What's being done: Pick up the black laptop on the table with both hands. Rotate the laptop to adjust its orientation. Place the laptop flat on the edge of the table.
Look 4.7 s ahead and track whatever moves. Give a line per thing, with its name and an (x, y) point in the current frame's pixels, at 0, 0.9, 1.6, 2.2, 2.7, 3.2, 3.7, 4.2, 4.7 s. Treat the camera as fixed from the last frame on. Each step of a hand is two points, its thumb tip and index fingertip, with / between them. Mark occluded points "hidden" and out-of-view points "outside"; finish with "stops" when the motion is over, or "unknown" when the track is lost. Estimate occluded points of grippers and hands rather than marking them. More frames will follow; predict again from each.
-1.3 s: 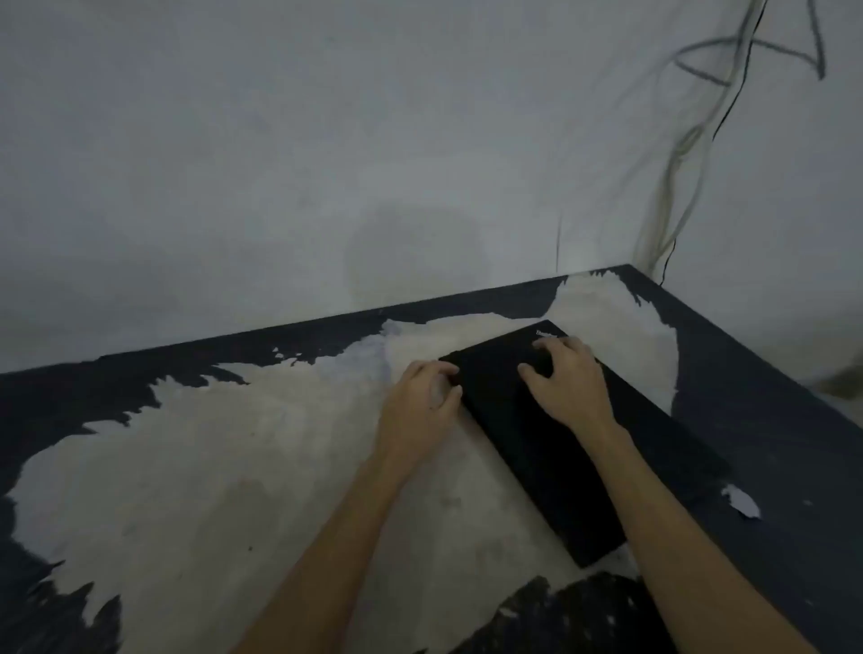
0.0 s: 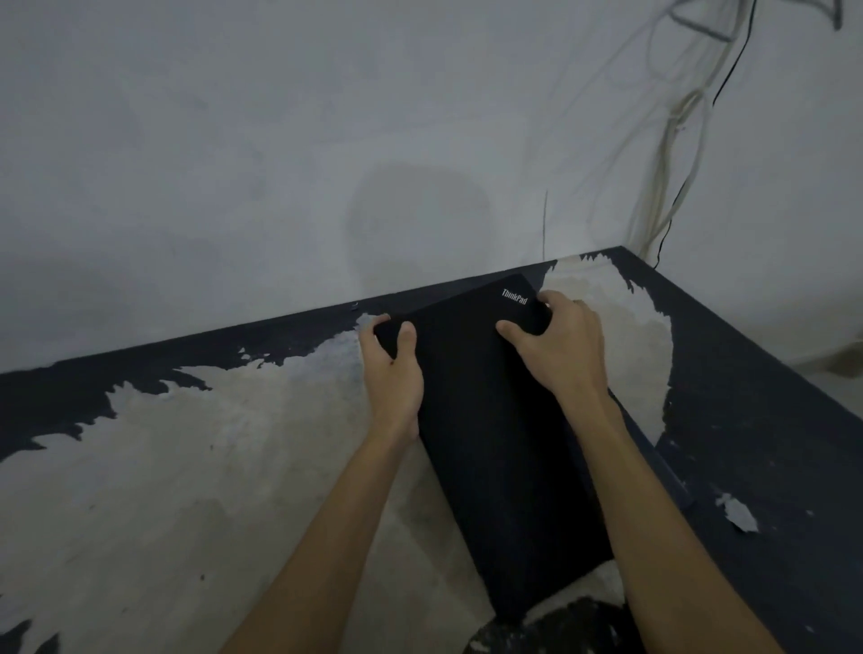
black ThinkPad laptop: (519, 432) (277, 488) (239, 428) (212, 386) (182, 373) (215, 417) (265, 422) (284, 373) (292, 378)
left hand: (404, 323)/(390, 314) (156, 360)/(164, 353) (120, 401)/(137, 371) (113, 420)/(24, 404) (74, 429)/(17, 387) (71, 459)/(36, 403) (158, 451)/(142, 418) (195, 393)/(168, 373) (207, 392)/(179, 382)
right hand: (498, 321)/(539, 296) (293, 345)/(314, 306) (332, 308)/(356, 290) (353, 344)/(391, 336) (313, 355)/(352, 342) (324, 369)/(360, 315) (356, 375)/(363, 337) (352, 338)/(364, 319) (350, 341)/(368, 342)

